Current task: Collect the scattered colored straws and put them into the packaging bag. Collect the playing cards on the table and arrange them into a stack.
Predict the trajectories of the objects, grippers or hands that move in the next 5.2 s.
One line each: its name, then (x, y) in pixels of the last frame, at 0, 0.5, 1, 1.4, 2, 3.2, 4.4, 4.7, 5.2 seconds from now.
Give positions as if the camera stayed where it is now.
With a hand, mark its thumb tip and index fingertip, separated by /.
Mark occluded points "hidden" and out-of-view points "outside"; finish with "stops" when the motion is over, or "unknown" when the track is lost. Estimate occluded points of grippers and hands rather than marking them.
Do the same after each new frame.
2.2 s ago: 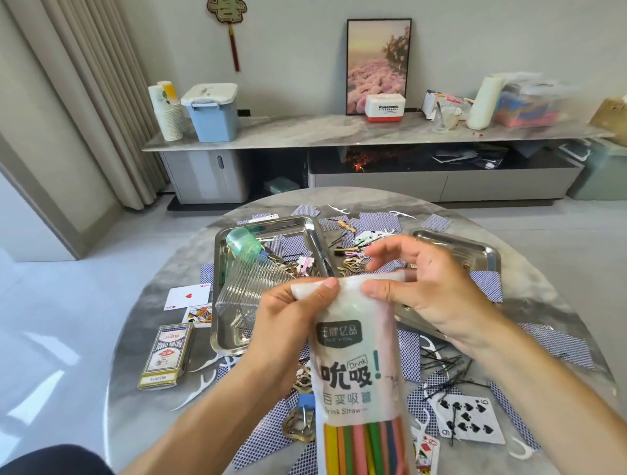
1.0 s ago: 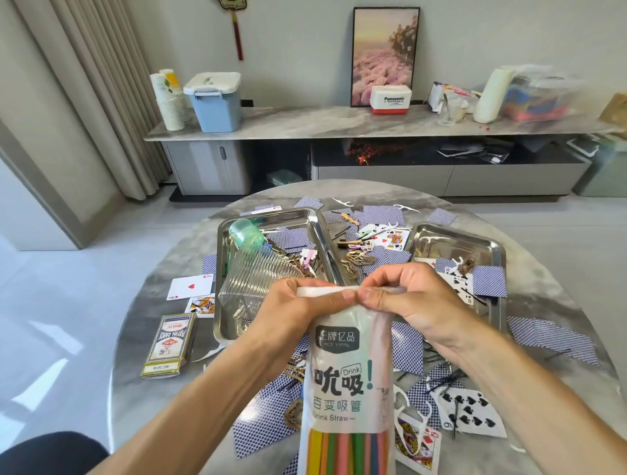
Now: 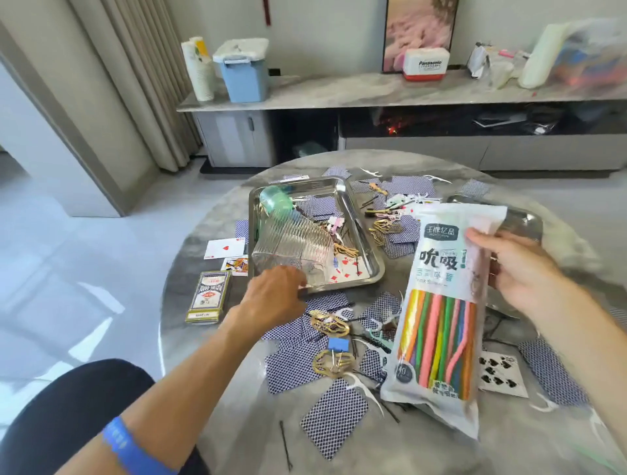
bag of colored straws: (443, 313) (473, 324) (425, 287) (448, 243) stops
blue-backed playing card: (334, 418) (334, 418) (334, 418) (334, 418) (330, 424) (348, 403) (361, 405) (372, 341) (352, 327)
blue-backed playing card: (295, 366) (295, 366) (295, 366) (295, 366) (301, 360) (305, 339) (314, 349) (318, 335) (351, 330)
left hand: (300, 294)/(303, 287) (345, 286)/(343, 286) (398, 288)/(406, 301) (374, 310)/(378, 308) (304, 382)/(298, 340) (312, 339)/(304, 337) (319, 349)/(313, 352) (330, 322)/(333, 315) (355, 318)/(362, 308)
right hand: (463, 234)/(465, 229) (485, 234)/(485, 245) (430, 285)/(431, 272) (467, 257)/(480, 242) (341, 427)/(319, 389) (347, 417)/(346, 376) (355, 417)/(351, 370) (369, 347)/(371, 337) (427, 340)/(423, 308)

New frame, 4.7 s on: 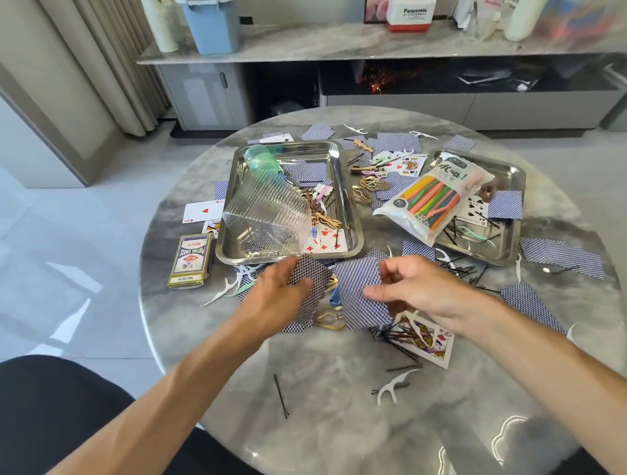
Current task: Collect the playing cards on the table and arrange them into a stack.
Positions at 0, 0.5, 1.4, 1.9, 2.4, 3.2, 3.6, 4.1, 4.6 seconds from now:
blue-backed playing card: (362, 293) (343, 279) (344, 281) hidden hidden hidden hidden hidden hidden
blue-backed playing card: (308, 289) (341, 283) (343, 285) (335, 279) (345, 291) (355, 288) (354, 288) (355, 286) (344, 271)
blue-backed playing card: (418, 252) (417, 260) (427, 264) hidden hidden hidden hidden hidden hidden
blue-backed playing card: (371, 264) (371, 264) (371, 264) (371, 264) (377, 265) (379, 264) (375, 267) (375, 270) (391, 244)
left hand: (319, 276)/(322, 270) (345, 271)/(351, 262) (350, 266)/(356, 271) (338, 267)/(346, 270) (347, 279)/(357, 281) (353, 274)/(368, 275) (353, 274)/(364, 275) (356, 273)/(365, 274) (356, 250)/(373, 261)
right hand: (360, 297)/(361, 289) (414, 290)/(410, 261) (426, 257)/(433, 267) (373, 287)/(366, 272) (368, 279)/(384, 251) (368, 272)/(388, 248) (361, 279)/(375, 273) (364, 277)/(382, 260) (394, 230)/(393, 223)

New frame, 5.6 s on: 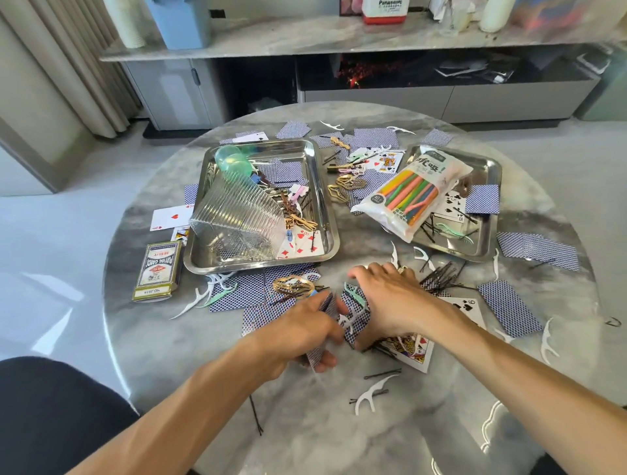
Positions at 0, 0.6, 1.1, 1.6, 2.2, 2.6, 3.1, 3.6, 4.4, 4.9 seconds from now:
blue-backed playing card: (318, 333) (335, 317) (330, 307) (326, 340) (314, 314) (316, 291) (360, 308) (363, 314) (357, 319) (365, 321)
blue-backed playing card: (356, 311) (362, 292) (331, 275) hidden hidden hidden hidden hidden hidden hidden
blue-backed playing card: hidden hidden (371, 310) (362, 300) (378, 251) (382, 262) hidden hidden hidden hidden
blue-backed playing card: (509, 308) (509, 308) (509, 308) (509, 308) (509, 308) (509, 308) (500, 306) (495, 305) (390, 317) hidden
left hand: (341, 337)/(348, 315) (349, 337)/(363, 314) (346, 291)/(357, 281) (331, 342)/(349, 309) (330, 305)/(333, 284) (336, 243)/(349, 272) (375, 320)/(386, 317) (378, 322)/(395, 276) (375, 300)/(389, 285) (376, 303)/(393, 289)
right hand: (352, 352)/(350, 280) (359, 282)/(355, 269) (328, 273)/(319, 258) (360, 309)/(363, 275) (381, 238)/(380, 236) (393, 254)/(380, 239) (425, 270)/(425, 265) (473, 319)/(492, 290) (414, 319)/(440, 340) (470, 337)/(491, 342)

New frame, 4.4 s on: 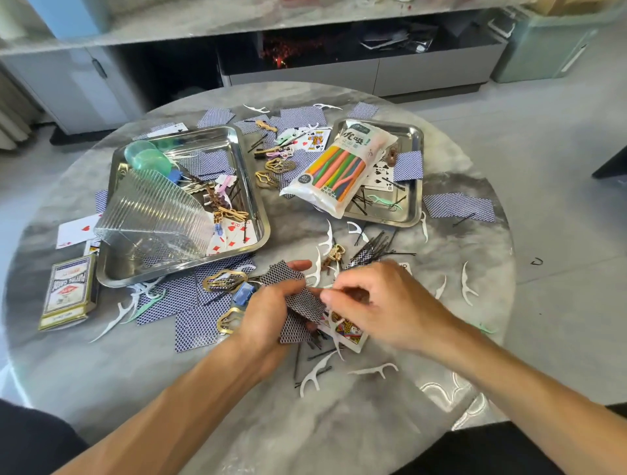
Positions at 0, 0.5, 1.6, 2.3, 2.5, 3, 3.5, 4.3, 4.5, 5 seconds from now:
bag of colored straws: (339, 166) (339, 166) (339, 166) (339, 166) (339, 166) (339, 166) (336, 163) (265, 169) stops
blue-backed playing card: (291, 304) (299, 304) (289, 299) (268, 271) (273, 269) (275, 270) (263, 256) stops
blue-backed playing card: (444, 206) (444, 206) (425, 246) (408, 235) stops
blue-backed playing card: (477, 208) (477, 208) (444, 210) (438, 249) stops
blue-backed playing card: (408, 166) (408, 166) (408, 166) (401, 167) (399, 178) (276, 252) hidden hidden hidden hidden
black spades playing card: (379, 176) (379, 176) (379, 176) (379, 176) (379, 176) (379, 176) (379, 176) (379, 176) (358, 182) (363, 181)
left hand: (306, 281)/(319, 264) (307, 284)/(323, 267) (298, 279)/(314, 261) (277, 250)/(295, 237) (296, 261)/(301, 236) (283, 260)/(300, 256) (271, 264)/(273, 211) (272, 259)/(277, 216) (271, 261)/(281, 220) (271, 257)/(281, 218)
right hand: (341, 293)/(367, 309) (404, 300)/(422, 300) (421, 232)/(424, 210) (405, 183)/(404, 179) (413, 169)/(417, 178) (304, 229)/(321, 248) (320, 174)/(345, 173) (343, 226)/(341, 225) (357, 198)/(350, 181) (365, 191)/(368, 173)

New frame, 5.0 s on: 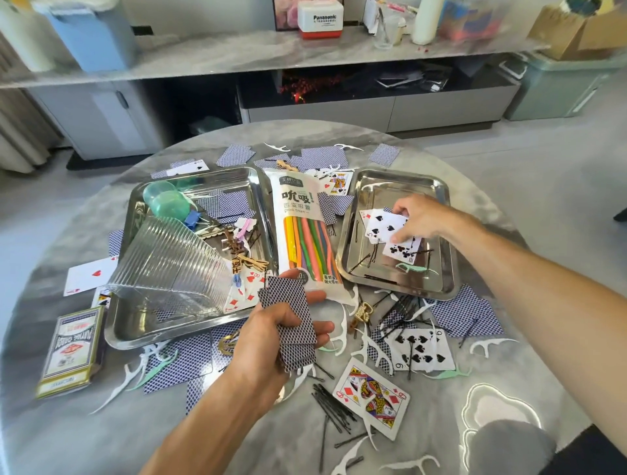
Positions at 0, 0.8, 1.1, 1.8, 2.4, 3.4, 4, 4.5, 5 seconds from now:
blue-backed playing card: (288, 323) (279, 313) (273, 319) (281, 311) (281, 312) (282, 325) (280, 330) (301, 345) (311, 384)
black spades playing card: (389, 229) (282, 309) hidden hidden hidden hidden hidden hidden hidden
five of diamonds card: (368, 218) (368, 218) (368, 218) (361, 221) (364, 220) (325, 294) (331, 331) (321, 329) hidden
blue-backed playing card: (392, 225) (392, 225) (392, 225) (370, 218) (374, 233) (364, 290) (279, 320) hidden hidden
left hand: (298, 324)/(309, 278) (243, 259)/(300, 258) (276, 269)/(299, 263) (280, 264)/(307, 264) (280, 267)/(307, 264) (289, 298)/(303, 262) (289, 285)/(316, 288) (300, 292)/(334, 292) (326, 329)/(351, 338)
right hand: (391, 241)/(393, 221) (316, 305)/(288, 293) (319, 332)/(270, 307) (361, 234)/(377, 212) (360, 239)/(393, 203) (343, 294)/(332, 269) (337, 313)/(291, 310) (304, 323)/(285, 288) (295, 343)/(288, 279)

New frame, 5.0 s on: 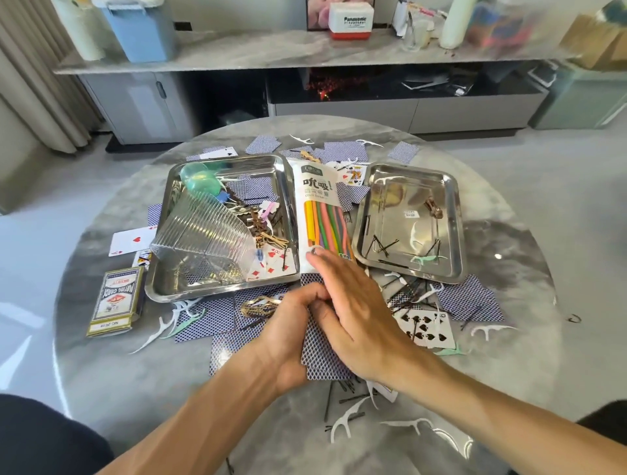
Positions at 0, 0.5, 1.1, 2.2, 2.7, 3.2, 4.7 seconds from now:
small steel tray: (410, 221) (410, 220) (405, 210) stops
blue-backed playing card: (323, 338) (319, 322) (318, 334) (331, 334) (331, 332) (324, 340) (320, 335)
blue-backed playing card: (460, 297) (460, 297) (453, 304) (337, 313) hidden hidden hidden
blue-backed playing card: (483, 307) (483, 307) (483, 307) (483, 307) (474, 323) (471, 319) (426, 286)
left hand: (339, 293)/(361, 303) (334, 302)/(349, 274) (333, 318)/(350, 290) (354, 304)/(364, 293) (344, 313)/(358, 292) (337, 320)/(353, 300) (331, 316)/(347, 296)
right hand: (311, 302)/(309, 248) (443, 251)/(436, 249) (458, 326)/(443, 273) (363, 312)/(356, 299) (487, 358)/(465, 302) (477, 341)/(472, 313) (425, 297)/(428, 280)

